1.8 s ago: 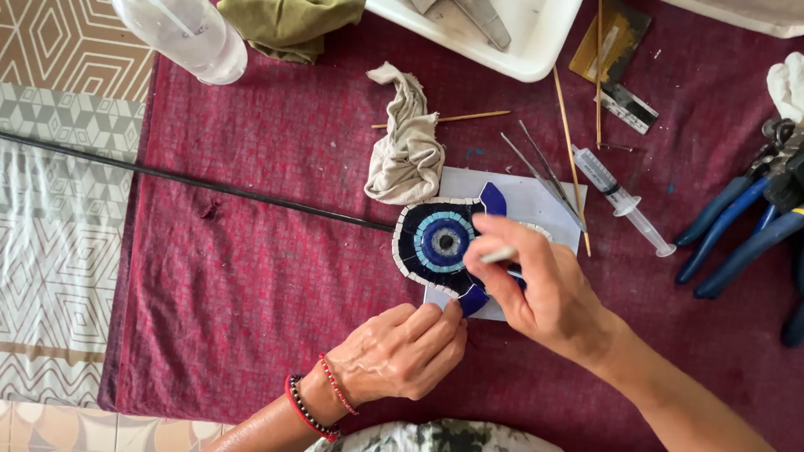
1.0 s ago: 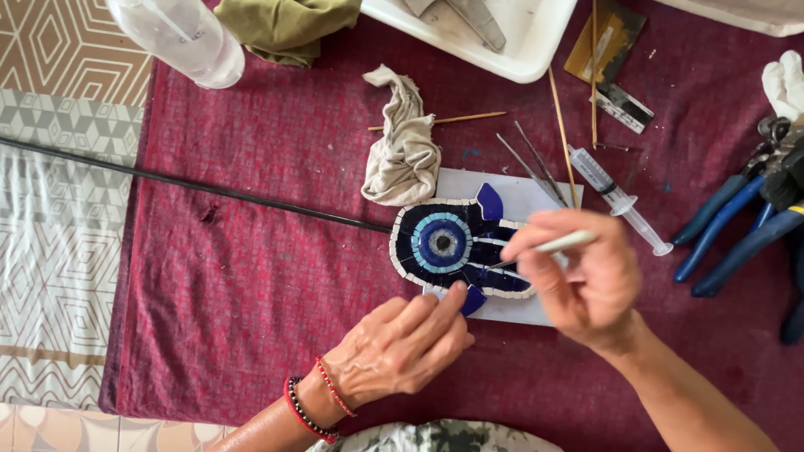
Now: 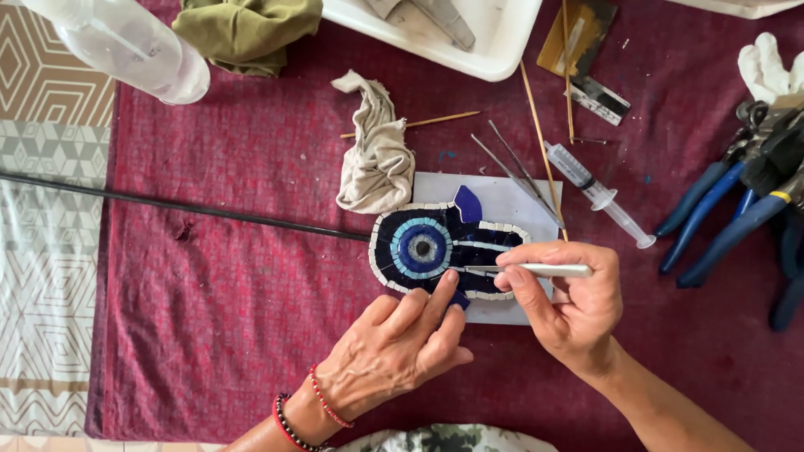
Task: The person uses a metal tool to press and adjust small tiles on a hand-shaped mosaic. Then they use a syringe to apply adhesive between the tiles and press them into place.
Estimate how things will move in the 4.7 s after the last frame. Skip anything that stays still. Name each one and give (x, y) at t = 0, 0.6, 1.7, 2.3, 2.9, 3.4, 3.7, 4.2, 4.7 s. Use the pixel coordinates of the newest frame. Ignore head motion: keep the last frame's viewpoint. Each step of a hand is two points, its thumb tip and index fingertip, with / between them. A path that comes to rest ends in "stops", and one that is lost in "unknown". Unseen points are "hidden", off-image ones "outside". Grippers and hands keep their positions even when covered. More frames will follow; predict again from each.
white-handled metal tool: (528, 270) (535, 273) (481, 277) (461, 283) (452, 276) (461, 278) (553, 247) (551, 204) (493, 161)
left hand: (477, 353)/(454, 311) (472, 355)/(439, 324) (475, 336)/(431, 291) (471, 339)/(424, 295) (471, 339)/(424, 295) (472, 340)/(425, 295) (462, 324)/(420, 267) (472, 319)/(428, 266) (476, 334)/(436, 276)
right hand: (516, 272)/(549, 260) (522, 273)/(556, 259) (473, 288)/(491, 272) (453, 281)/(477, 271) (447, 271)/(471, 267) (451, 281)/(476, 273) (544, 252)/(526, 266) (548, 211)/(535, 199) (484, 156)/(487, 138)

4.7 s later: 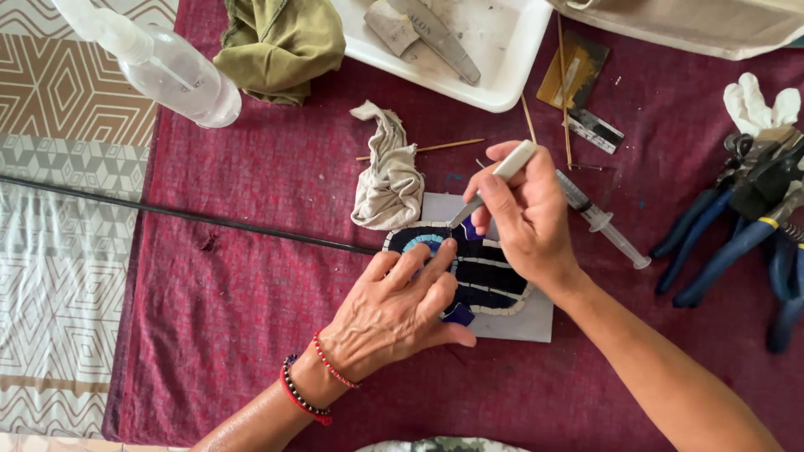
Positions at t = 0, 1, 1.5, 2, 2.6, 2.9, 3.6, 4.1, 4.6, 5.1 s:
white-handled metal tool: (495, 182) (491, 185) (492, 186) (493, 190) (492, 189) (488, 193) (489, 191) (486, 192) stops
right hand: (487, 177)/(490, 162) (479, 181)/(492, 160) (479, 182)/(493, 162) (481, 189)/(495, 169) (481, 188)/(495, 167) (474, 191)/(489, 170) (476, 190)/(493, 171) (474, 191)/(489, 173) stops

